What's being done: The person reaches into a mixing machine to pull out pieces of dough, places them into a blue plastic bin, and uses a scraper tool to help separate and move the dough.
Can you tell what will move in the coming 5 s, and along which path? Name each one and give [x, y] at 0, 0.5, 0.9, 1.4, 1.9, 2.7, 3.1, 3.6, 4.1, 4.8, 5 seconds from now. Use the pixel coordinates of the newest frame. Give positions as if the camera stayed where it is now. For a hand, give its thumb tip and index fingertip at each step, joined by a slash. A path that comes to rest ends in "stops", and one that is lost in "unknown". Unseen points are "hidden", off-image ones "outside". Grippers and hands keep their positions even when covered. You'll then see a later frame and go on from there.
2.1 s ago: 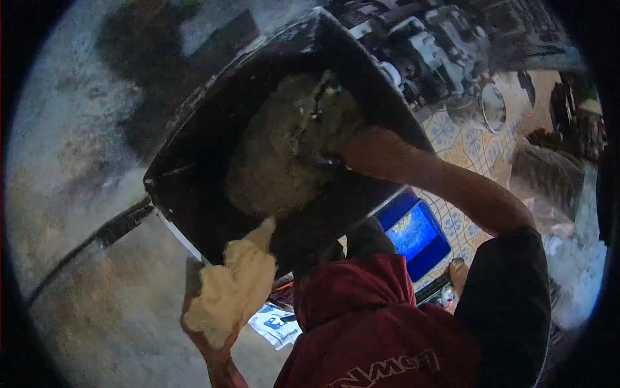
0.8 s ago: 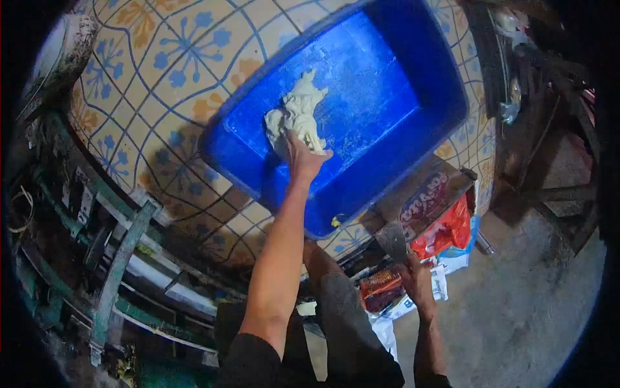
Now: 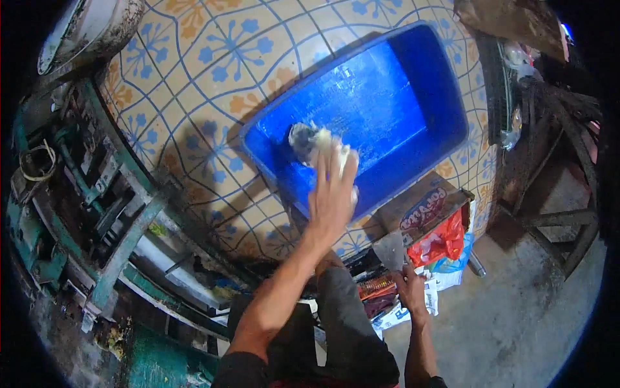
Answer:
metal dough scraper: [390, 253] [391, 258] [396, 256] [298, 341] hidden outside outside outside [187, 380] [195, 379] [198, 382]
piece of pale dough: hidden hidden hidden hidden hidden hidden hidden hidden outside outside [209, 378]
left hand: [346, 188]/[345, 153] [362, 221]/[360, 175] [390, 217]/[368, 172] [440, 349]/[455, 337] outside [206, 377]/[197, 371] [209, 380]/[190, 374] [199, 368]/[187, 363] outside outside [202, 373]/[191, 369]
right hand: [397, 277]/[401, 274] [396, 282]/[399, 275] [400, 284]/[405, 275] [407, 290]/[409, 275] unknown

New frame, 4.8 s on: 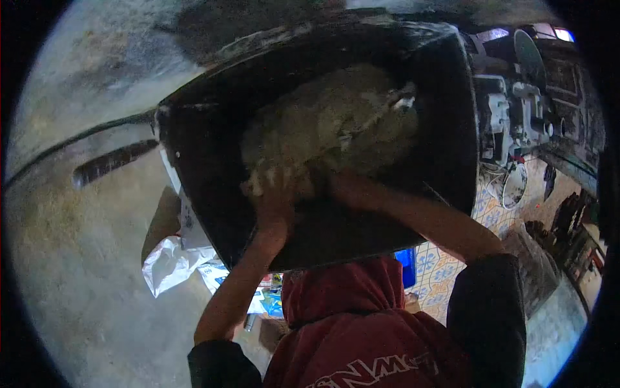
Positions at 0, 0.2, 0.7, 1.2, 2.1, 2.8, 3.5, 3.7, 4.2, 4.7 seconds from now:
metal dough scraper: [320, 179] [317, 183] [343, 169] [339, 174] [332, 183] [298, 186] [270, 188] [277, 175] [296, 141] [358, 171]
piece of pale dough: [276, 180] [287, 175] [292, 175] [272, 213] [292, 176] [262, 226] [255, 245] [259, 190] [276, 153] [251, 189]
left hand: [301, 216]/[287, 169] [312, 181]/[307, 154] [296, 188]/[287, 165] [278, 239]/[268, 217] [291, 188]/[284, 163] [274, 243]/[262, 227] [273, 264]/[241, 241] [295, 243]/[261, 198] [279, 168]/[261, 150] [236, 212]/[231, 185]
right hand: [334, 192]/[332, 187] [335, 195]/[335, 193] [361, 180]/[353, 165] [302, 185]/[295, 168] [355, 195]/[350, 184] [284, 193]/[279, 185] [280, 202]/[272, 172] [288, 194]/[280, 171] [284, 165]/[293, 163] [379, 190]/[377, 170]

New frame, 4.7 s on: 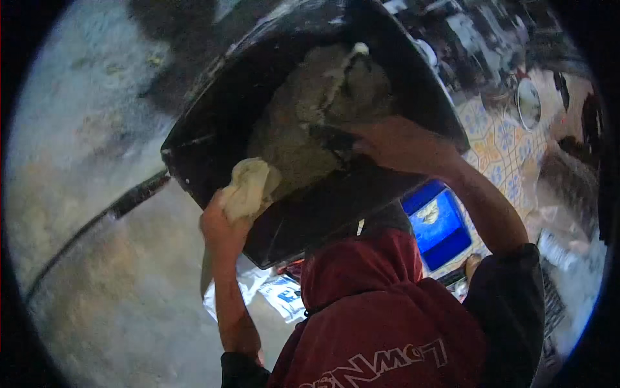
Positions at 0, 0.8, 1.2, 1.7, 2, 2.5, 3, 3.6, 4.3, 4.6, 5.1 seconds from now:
metal dough scraper: [334, 139] [479, 232] [407, 281] [373, 265] [382, 267] [380, 264] [384, 265] [451, 256] [503, 195] [496, 175] [421, 80]
piece of pale dough: [249, 188] [374, 167] [441, 223] [413, 199] [416, 204] [424, 211] [430, 213] [429, 211] [429, 211] [429, 211] hidden
piece of pale dough: hidden hidden hidden hidden hidden hidden hidden hidden [312, 79] [306, 95] [303, 99]
left hand: [244, 211]/[233, 190] [413, 303]/[477, 242] [458, 260]/[468, 244] [428, 220]/[427, 208] [427, 235]/[435, 218] [431, 250]/[447, 236] [436, 258]/[447, 245] [482, 256]/[494, 242] [329, 89]/[293, 82] [319, 107]/[301, 98] [326, 99]/[301, 91]
right hand: [361, 147]/[353, 131] [466, 258]/[466, 251] [402, 287]/[402, 284] [369, 273]/[369, 271] [379, 273]/[379, 272] [377, 271]/[375, 270] [381, 274]/[380, 273] [444, 263]/[445, 259] [498, 220]/[497, 210] [491, 202]/[491, 195] [456, 109]/[458, 96]

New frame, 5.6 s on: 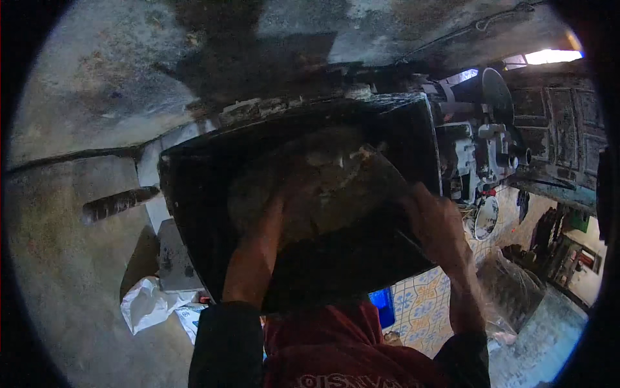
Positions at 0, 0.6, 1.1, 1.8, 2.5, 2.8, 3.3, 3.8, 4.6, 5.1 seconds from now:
metal dough scraper: [389, 178] [316, 165] [330, 161] [352, 156] [292, 196] [285, 188] [282, 202] [262, 198] [442, 337] [329, 342]
piece of pale dough: [305, 175] [277, 180] [256, 199] [287, 169] [262, 202] [257, 229] [232, 263] [168, 314] [454, 362] [389, 317]
left hand: [322, 169]/[303, 147] [282, 190]/[272, 180] [287, 228]/[236, 197] [299, 182]/[308, 154] [263, 220]/[257, 209] [256, 258]/[246, 245] [219, 304]/[205, 288] [139, 371]/[111, 348] outside/[452, 376] [387, 322]/[388, 316]
right hand: [411, 203]/[413, 194] [317, 164]/[314, 158] [330, 153]/[331, 149] [375, 183]/[373, 175] [294, 214]/[301, 206] [282, 204]/[286, 195] [300, 217]/[301, 210] [267, 204]/[266, 196] [427, 350]/[427, 348] [325, 348]/[324, 347]

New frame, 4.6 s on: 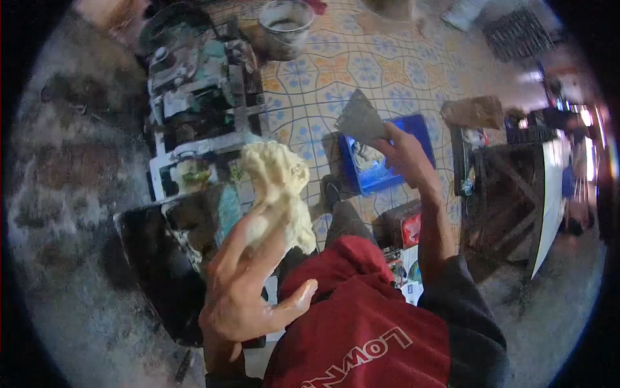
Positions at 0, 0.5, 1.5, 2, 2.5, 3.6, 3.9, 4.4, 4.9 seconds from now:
metal dough scraper: [362, 120] [413, 213] [395, 218] [383, 141] [284, 122] [207, 151] [206, 252] hidden hidden
piece of pale dough: [278, 199] [393, 140] [369, 152] [369, 152] [369, 152] [369, 152] hidden hidden hidden
piece of pale dough: hidden hidden hidden hidden [188, 224] [203, 263] [217, 279] [209, 298] [200, 303]
left hand: [311, 282]/[290, 215] [395, 147]/[393, 141] [429, 163]/[426, 153] [286, 206]/[279, 206] [190, 222]/[185, 219] [208, 259]/[200, 264] [220, 275]/[216, 281] [214, 297]/[213, 296] [206, 303]/[201, 303]
right hand: [376, 147]/[380, 141] [417, 220]/[418, 219] [402, 226]/[403, 227] [392, 149]/[393, 144] [302, 132]/[307, 130] [222, 158]/[230, 154] [213, 243]/[209, 234] [208, 264]/[205, 258] [204, 274]/[197, 272]

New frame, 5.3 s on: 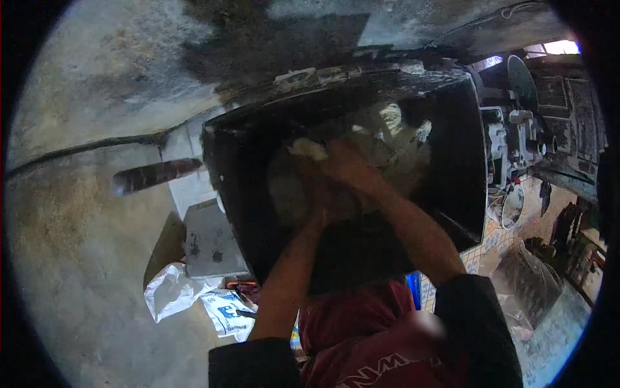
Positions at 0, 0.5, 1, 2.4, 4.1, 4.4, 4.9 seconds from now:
metal dough scraper: hidden [385, 158] [330, 156] [372, 175] hidden [307, 176] [345, 190]
piece of pale dough: [307, 150] [304, 141] [293, 144] [315, 157] [297, 176] [281, 200] [216, 277]
left hand: [328, 171]/[309, 157] [320, 146]/[304, 140] [305, 148]/[295, 136] [321, 163]/[316, 146] [305, 176]/[296, 153] [283, 200]/[273, 191] [207, 267]/[188, 243]
right hand: [311, 167]/[325, 147] [389, 199]/[395, 184] [329, 167]/[328, 158] [384, 215]/[384, 203] [352, 204]/[347, 191] [321, 193]/[319, 191] [362, 204]/[361, 202]

